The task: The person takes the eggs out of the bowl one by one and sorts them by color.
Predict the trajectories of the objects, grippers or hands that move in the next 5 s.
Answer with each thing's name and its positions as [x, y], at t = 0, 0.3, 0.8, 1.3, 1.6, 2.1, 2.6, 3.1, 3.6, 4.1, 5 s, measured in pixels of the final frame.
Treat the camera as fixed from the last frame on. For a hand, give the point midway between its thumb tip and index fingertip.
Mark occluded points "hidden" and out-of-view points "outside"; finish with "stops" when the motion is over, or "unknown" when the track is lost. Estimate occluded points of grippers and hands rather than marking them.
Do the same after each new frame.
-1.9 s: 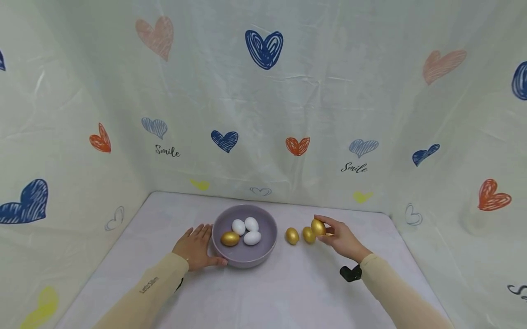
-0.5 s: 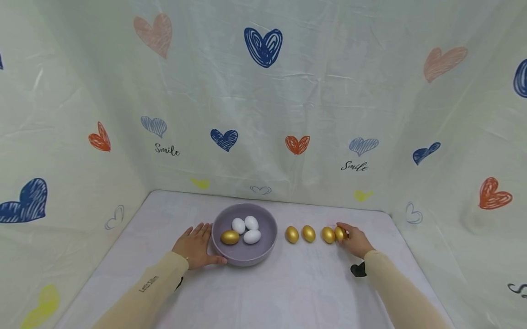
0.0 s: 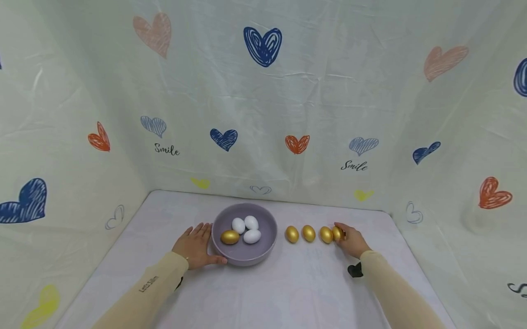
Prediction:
golden egg: [230, 238] [230, 238] [230, 238] [230, 238] [230, 238] [230, 238] [228, 240] [229, 244] [231, 249] [231, 249] [237, 235]
right hand: [336, 235] [336, 235] [338, 236] [335, 223] [297, 213] [235, 231] [229, 243] [225, 247] [225, 251] [225, 250] [230, 237]

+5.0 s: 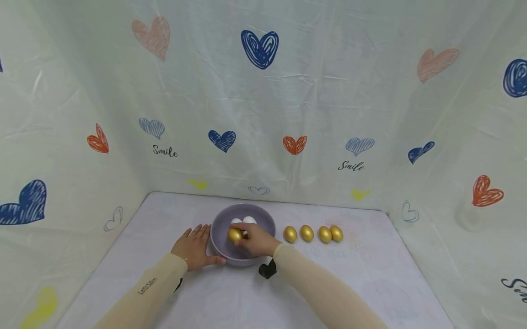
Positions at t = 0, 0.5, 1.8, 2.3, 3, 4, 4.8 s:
golden egg: [236, 236] [267, 224] [348, 225] [348, 228] [347, 231] [345, 232] hidden
right hand: [229, 238] [262, 225] [346, 224] [348, 229] [346, 232] [346, 233] [318, 214]

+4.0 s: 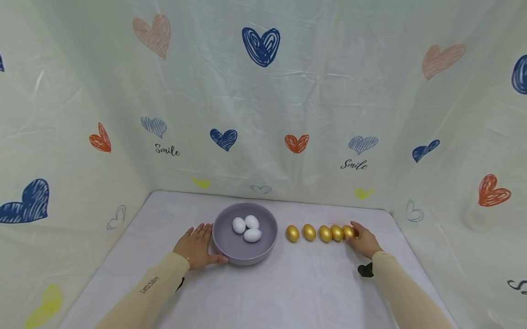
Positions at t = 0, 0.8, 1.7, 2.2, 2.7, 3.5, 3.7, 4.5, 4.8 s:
white egg: [253, 235] [253, 235] [253, 235] [246, 237] [245, 241] [246, 241] [245, 239] [274, 223] [290, 231]
right hand: [349, 233] [320, 214] [249, 234] [244, 241] [240, 244] [240, 245] [239, 241] [270, 223] [287, 232]

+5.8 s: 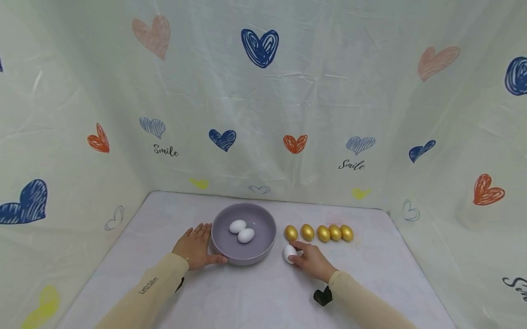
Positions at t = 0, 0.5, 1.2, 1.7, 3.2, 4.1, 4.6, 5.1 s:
white egg: [246, 236] [246, 236] [246, 236] [246, 236] [245, 251] [241, 249] [242, 245] [251, 234]
right hand: [286, 253] [286, 254] [294, 245] [276, 227] [240, 250] [235, 251] [236, 245] [245, 232]

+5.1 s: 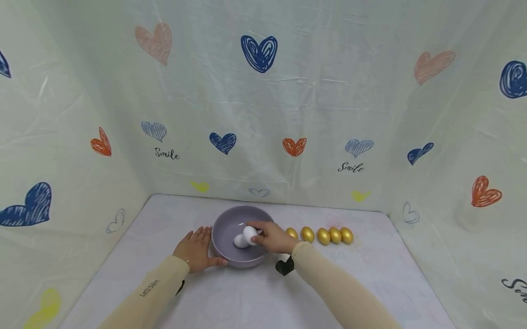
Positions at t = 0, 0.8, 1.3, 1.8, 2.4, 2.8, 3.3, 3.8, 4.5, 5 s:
white egg: [250, 235] [292, 240] [301, 251] [300, 256] stops
right hand: [245, 234] [289, 237] [298, 250] [296, 254] [294, 255] [295, 255] [299, 254] [288, 231] [241, 236] [236, 246]

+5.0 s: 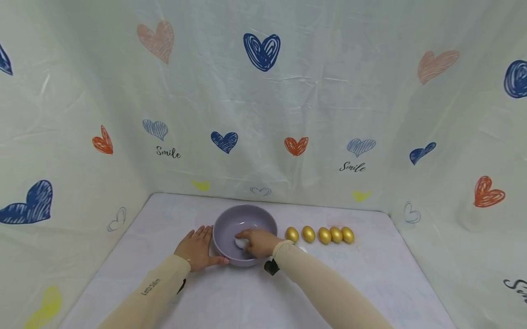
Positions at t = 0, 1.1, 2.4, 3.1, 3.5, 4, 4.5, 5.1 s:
white egg: [242, 242] [243, 244] [267, 229] [310, 239] [318, 248] [316, 251] stops
right hand: [237, 245] [237, 247] [265, 229] [309, 239] [317, 248] [315, 252] stops

